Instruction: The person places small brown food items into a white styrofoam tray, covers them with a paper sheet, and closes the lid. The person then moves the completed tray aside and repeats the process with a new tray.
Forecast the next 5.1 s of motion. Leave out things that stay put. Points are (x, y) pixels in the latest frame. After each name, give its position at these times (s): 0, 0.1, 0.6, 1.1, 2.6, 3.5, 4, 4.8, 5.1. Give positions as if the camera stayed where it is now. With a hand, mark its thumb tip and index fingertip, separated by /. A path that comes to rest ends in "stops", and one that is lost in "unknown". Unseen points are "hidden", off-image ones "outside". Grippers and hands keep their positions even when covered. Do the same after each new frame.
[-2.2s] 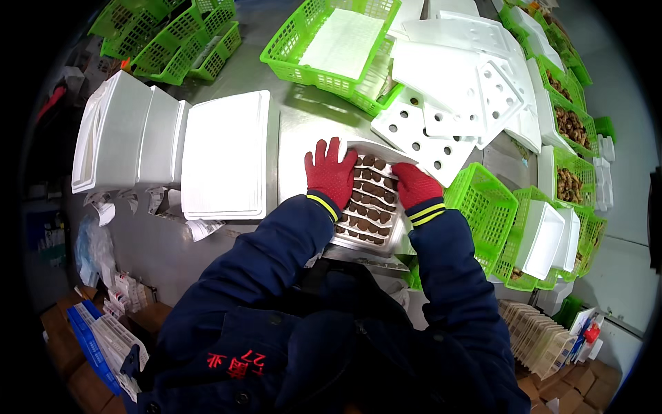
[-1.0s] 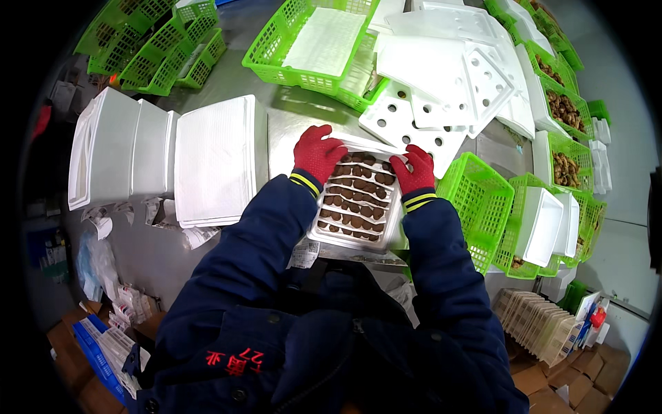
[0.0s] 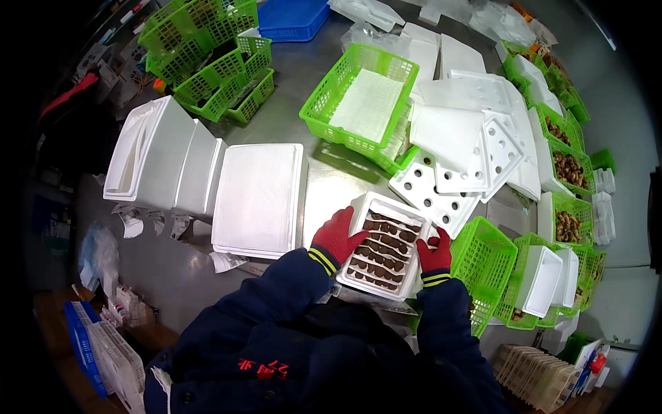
green basket with white paper liner: (361, 98) (361, 98) (361, 98) (336, 87) (298, 79) (333, 78) (349, 86) stops
soft white tissue sheet: hidden hidden hidden (368, 131) (354, 119) (433, 76) (496, 65) (423, 201) (351, 208)
left hand: (363, 231)/(351, 208) (362, 240)/(352, 227) (337, 133)/(332, 146) (291, 111)/(290, 113) (259, 119)/(262, 121) (306, 118)/(307, 120) (349, 113)/(346, 127) (412, 200)/(412, 184) (343, 207)/(344, 195)
right hand: (417, 243)/(437, 228) (416, 240)/(434, 226) (415, 176)/(418, 164) (381, 134)/(381, 130) (353, 151)/(354, 136) (474, 44)/(477, 46) (574, 32)/(564, 27) (438, 221)/(446, 209) (362, 255)/(381, 227)

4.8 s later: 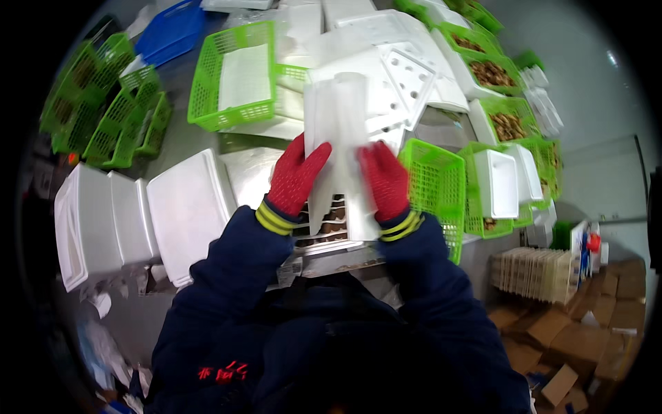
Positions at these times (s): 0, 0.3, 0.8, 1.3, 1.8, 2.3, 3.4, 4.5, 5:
soft white tissue sheet: (337, 150) (270, 188) (297, 148) (313, 222) (310, 200) (314, 192) (313, 201) (311, 213) (311, 213)
long embossed white paper sheet: hidden hidden hidden hidden hidden hidden hidden (431, 89) (456, 105)
left hand: (324, 154)/(320, 138) (263, 190)/(261, 178) (278, 169)/(276, 152) (299, 247)/(299, 237) (304, 231)/(299, 206) (310, 232)/(306, 198) (300, 228)/(295, 214) (329, 226)/(312, 202) (337, 212)/(321, 182)
right hand: (361, 163)/(364, 148) (300, 227)/(305, 193) (322, 174)/(313, 158) (346, 237)/(343, 230) (341, 213)/(343, 196) (338, 230)/(322, 199) (340, 234)/(331, 198) (444, 106)/(445, 110) (473, 139)/(473, 144)

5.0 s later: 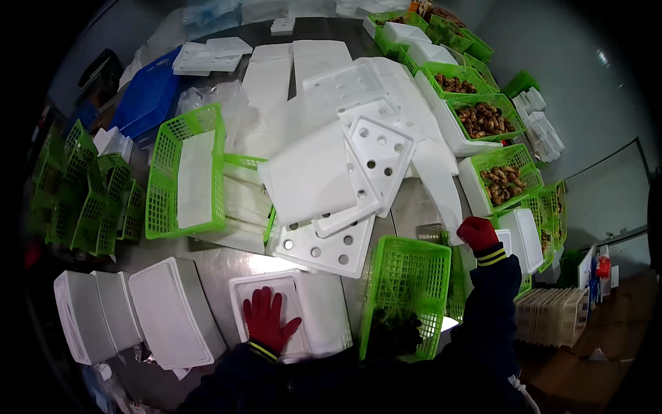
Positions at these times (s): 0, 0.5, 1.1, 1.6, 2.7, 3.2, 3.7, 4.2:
long embossed white paper sheet: (440, 186) (326, 299) (298, 343) (299, 251) (273, 287) stops
left hand: (298, 324)/(280, 297) (294, 322)/(287, 307) (233, 361)/(230, 352) (237, 235)/(230, 215) (275, 361)/(277, 345) (292, 361)/(299, 346) (289, 360)/(297, 345) (283, 359)/(280, 342)
right hand: (458, 231)/(459, 234) (360, 294)/(316, 306) (352, 355)/(343, 348) (305, 218)/(311, 183) (305, 359)/(304, 344) (377, 331)/(387, 302) (367, 334)/(370, 309) (382, 316)/(381, 307)

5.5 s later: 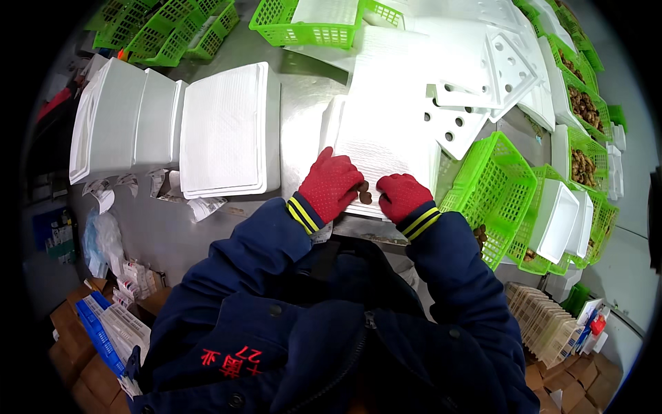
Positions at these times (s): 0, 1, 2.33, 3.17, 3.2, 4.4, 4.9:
handful of small brown mushrooms: (365, 194) (355, 194) (378, 201) (367, 199) stops
left hand: (351, 195)/(359, 182) (346, 177)/(352, 155) (395, 178)/(396, 168) (347, 125)/(327, 103) (346, 119)/(325, 100) (343, 172)/(333, 154) (343, 182)/(332, 174)
right hand: (384, 197)/(381, 191) (373, 198)/(362, 188) (388, 196)/(392, 163) (474, 213)/(478, 210) (471, 217)/(475, 211) (396, 180)/(402, 168) (389, 186)/(396, 186)

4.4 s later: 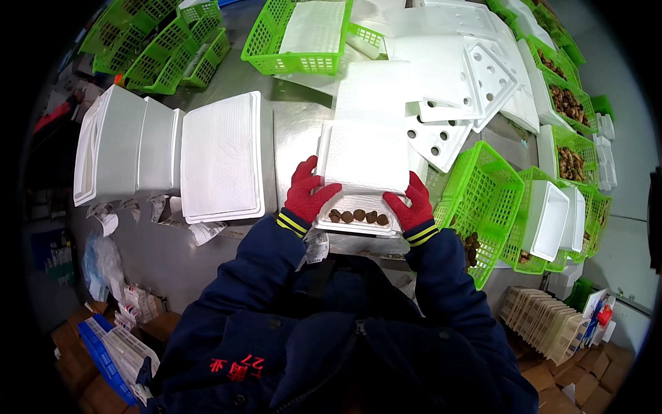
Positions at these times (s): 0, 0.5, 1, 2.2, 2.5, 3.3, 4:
handful of small brown mushrooms: hidden hidden hidden (443, 221) (439, 228) (455, 212) (356, 197)
left hand: (336, 192)/(326, 176) (337, 202)/(327, 195) (345, 209)/(352, 193) (338, 206)/(341, 193) (336, 206)/(340, 194) (317, 196)/(324, 179) (338, 219)/(332, 197)
right hand: (387, 197)/(392, 185) (381, 203)/(388, 202) (379, 210)/(387, 205) (428, 251)/(438, 218) (425, 245)/(434, 218) (452, 215)/(450, 208) (382, 196)/(376, 181)

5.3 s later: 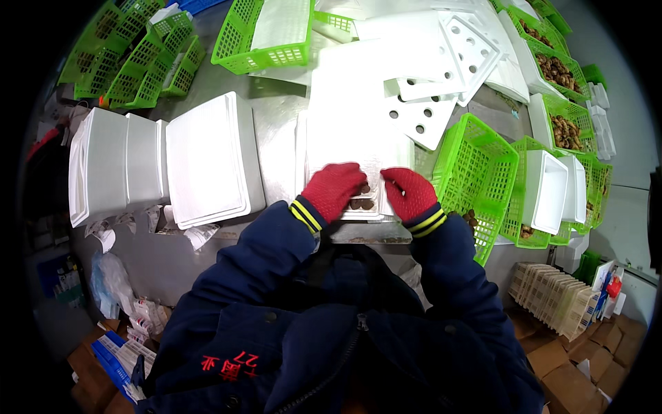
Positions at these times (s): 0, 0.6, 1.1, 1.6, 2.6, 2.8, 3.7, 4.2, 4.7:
handful of small brown mushrooms: (362, 188) (341, 192) stops
handful of small brown mushrooms: hidden hidden hidden hidden hidden hidden (430, 209) (438, 168) (330, 173)
left hand: (350, 188)/(359, 176) (324, 170)/(305, 142) (319, 176)/(310, 170) (319, 175)/(312, 160) (324, 192)/(322, 173) (382, 242)/(396, 225) (413, 250)/(423, 239) (328, 191)/(326, 176) (325, 194)/(311, 163)
right hand: (391, 182)/(386, 170) (371, 119)/(382, 112) (372, 178)/(379, 161) (372, 178)/(380, 175) (446, 218)/(463, 194) (439, 222)/(463, 201) (418, 225)/(422, 207) (428, 179)/(426, 161) (347, 172)/(338, 162)

